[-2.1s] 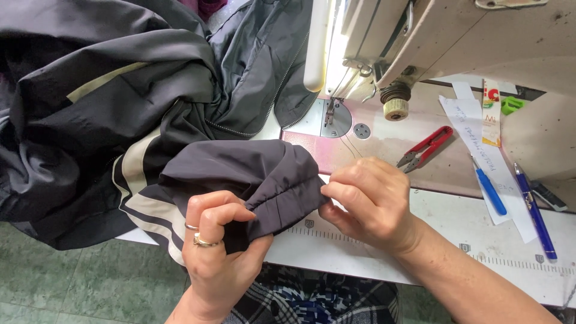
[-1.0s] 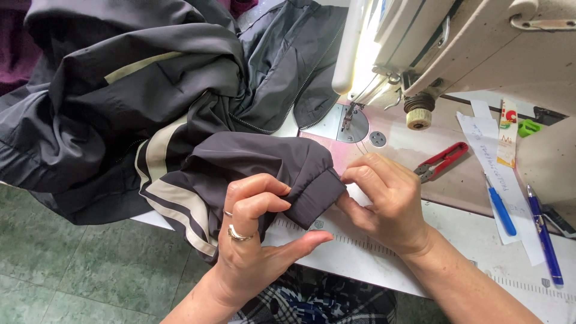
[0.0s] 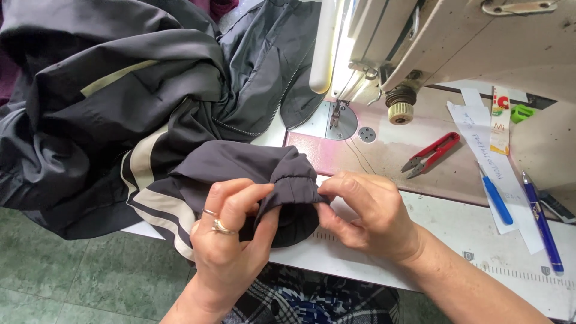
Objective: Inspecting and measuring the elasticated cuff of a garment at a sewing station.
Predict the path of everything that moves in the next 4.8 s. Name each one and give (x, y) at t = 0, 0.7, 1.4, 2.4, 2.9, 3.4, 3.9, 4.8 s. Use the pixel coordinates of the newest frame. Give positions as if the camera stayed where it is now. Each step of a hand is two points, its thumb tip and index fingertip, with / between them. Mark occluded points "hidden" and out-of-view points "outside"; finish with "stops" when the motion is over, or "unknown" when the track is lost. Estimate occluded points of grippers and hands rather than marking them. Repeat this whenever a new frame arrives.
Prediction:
dark grey jacket with cream stripes: (167, 126) (177, 129) (171, 130) (160, 131) (158, 135) (158, 135) (168, 139) (198, 101)
left hand: (274, 199)/(269, 189) (303, 179)/(308, 177) (318, 240)/(270, 217) (305, 230)/(273, 215) (281, 226)/(285, 226) (292, 216)/(299, 208) (331, 200)/(317, 202) (336, 161)/(332, 160)
right hand: (318, 199)/(323, 190) (325, 195)/(329, 187) (336, 184)/(332, 172) (328, 199)/(321, 195) (327, 209)/(323, 211) (321, 214)/(316, 212) (336, 204)/(344, 203) (341, 163)/(338, 158)

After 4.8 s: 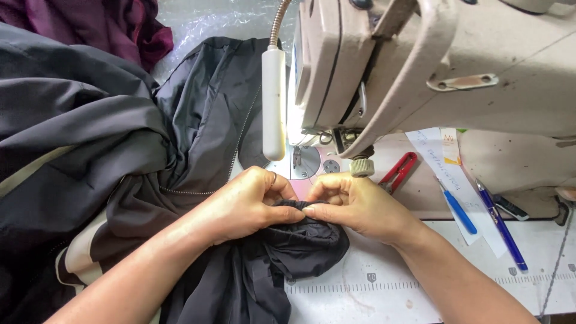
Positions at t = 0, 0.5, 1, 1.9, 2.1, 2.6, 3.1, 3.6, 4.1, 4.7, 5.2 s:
dark grey jacket with cream stripes: (135, 180) (132, 181) (131, 182) (131, 183) (132, 187) (132, 187) (136, 185) (151, 182) (181, 163) (281, 216) (275, 242)
left hand: (301, 216)/(297, 213) (296, 207)/(295, 205) (300, 206)/(300, 208) (300, 214)/(299, 214) (303, 226)/(308, 193) (291, 219)/(284, 213) (296, 217)/(292, 207) (304, 219)/(299, 209) (293, 218)/(299, 202) (264, 201)/(269, 198) (291, 217)/(301, 211)
right hand: (307, 213)/(304, 207) (312, 205)/(309, 201) (309, 197)/(306, 192) (309, 210)/(305, 203) (320, 199)/(319, 195) (324, 213)/(327, 213) (354, 250)/(365, 238) (359, 247)/(363, 242) (437, 252)/(440, 244) outside outside

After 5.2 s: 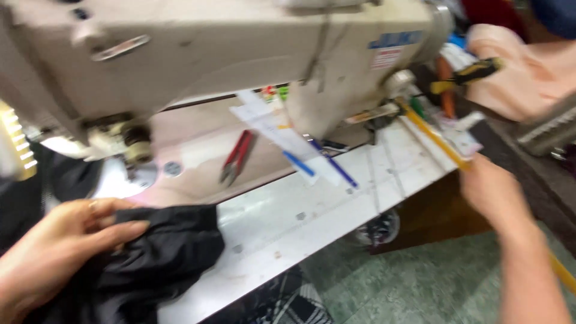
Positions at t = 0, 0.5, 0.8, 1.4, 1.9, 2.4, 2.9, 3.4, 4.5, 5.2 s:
dark grey jacket with cream stripes: (135, 261) outside outside outside outside outside outside hidden outside outside
yellow ruler: (464, 167) (333, 234) (278, 226) (240, 228) (221, 227) (244, 197) (256, 198) (456, 171) (380, 160) hidden
left hand: (143, 230)/(158, 220) (143, 232)/(160, 222) (116, 210)/(147, 216) (129, 249)/(147, 218) (128, 242)/(139, 222) (133, 232)/(143, 215) (127, 227)/(140, 207) (124, 257)/(137, 216) (125, 252)/(146, 223) (114, 224)/(77, 245)
right hand: (467, 169)/(462, 167) (402, 265)/(392, 223) (339, 231)/(324, 199) (335, 225)/(318, 192) (161, 203)/(150, 195) (172, 172)/(162, 195) (216, 220)/(186, 180) (475, 240)/(483, 204) (191, 203)/(188, 202) (126, 215)/(127, 222)

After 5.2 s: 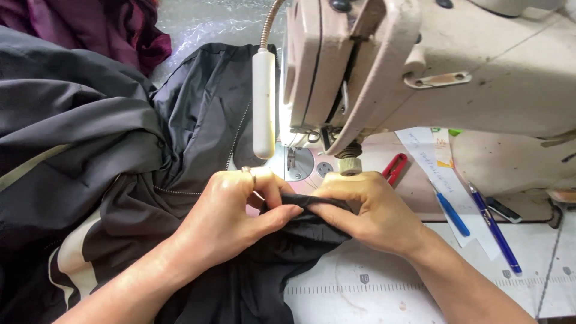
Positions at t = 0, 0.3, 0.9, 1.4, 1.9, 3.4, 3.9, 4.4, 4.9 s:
dark grey jacket with cream stripes: (131, 176) (132, 175) (134, 177) (132, 176) (105, 187) (123, 190) (125, 199) (128, 206) (128, 204)
left hand: (297, 210)/(268, 217) (294, 204)/(295, 205) (293, 206)/(295, 202) (287, 204)/(288, 205) (289, 216)/(294, 214) (287, 191)/(285, 197) (312, 238)/(304, 213) (296, 242)/(295, 229) (294, 245)/(291, 233)
right hand: (311, 207)/(307, 212) (304, 208)/(301, 210) (306, 208)/(306, 213) (302, 211)/(302, 216) (303, 221)/(302, 224) (315, 245)/(308, 212) (317, 219)/(326, 216) (335, 244)/(335, 235) (329, 243)/(339, 237)

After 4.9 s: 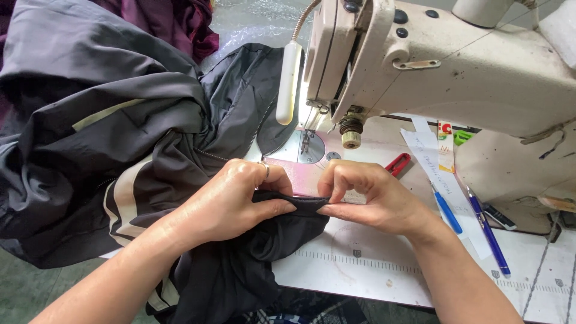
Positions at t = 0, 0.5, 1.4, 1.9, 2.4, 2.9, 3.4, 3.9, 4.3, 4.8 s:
left hand: (291, 207)/(291, 198) (292, 207)/(290, 200) (287, 228)/(288, 209) (280, 209)/(278, 229) (277, 215)/(274, 242) (275, 220)/(275, 243) (276, 226)/(279, 241) (272, 212)/(282, 223) (289, 213)/(283, 204) (295, 212)/(283, 213)
right hand: (321, 211)/(331, 206) (311, 218)/(318, 217) (313, 217)/(308, 203) (314, 214)/(315, 211) (311, 217)/(312, 219) (313, 216)/(314, 220) (316, 218)/(315, 222) (311, 218)/(314, 215) (305, 215)/(307, 207) (308, 212)/(323, 207)

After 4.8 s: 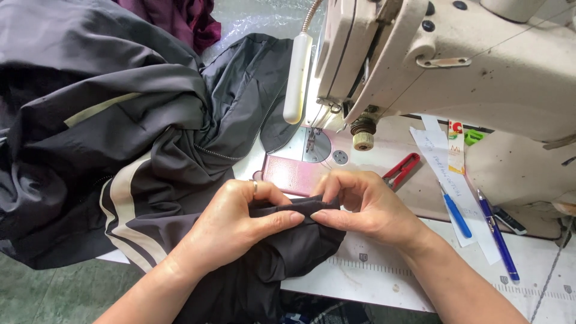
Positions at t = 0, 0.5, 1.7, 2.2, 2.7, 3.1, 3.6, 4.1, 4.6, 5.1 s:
dark grey jacket with cream stripes: (164, 146) (158, 147) (102, 180) (149, 160) (149, 159) (151, 152) (157, 152) (153, 151) stops
left hand: (301, 216)/(289, 216) (304, 223)/(292, 212) outside (302, 201)/(303, 200) (285, 234)/(301, 158) (280, 162)/(254, 153) (280, 215)/(287, 208) (251, 203)/(254, 195) (266, 212)/(260, 213) (257, 211)/(245, 211)
right hand: (315, 216)/(331, 211) (310, 228)/(295, 200) (317, 244)/(310, 241) (323, 233)/(309, 230) (318, 258)/(302, 259) (316, 265)/(300, 260) (310, 227)/(299, 225) (308, 212)/(301, 203) (302, 216)/(296, 206) (298, 220)/(305, 213)

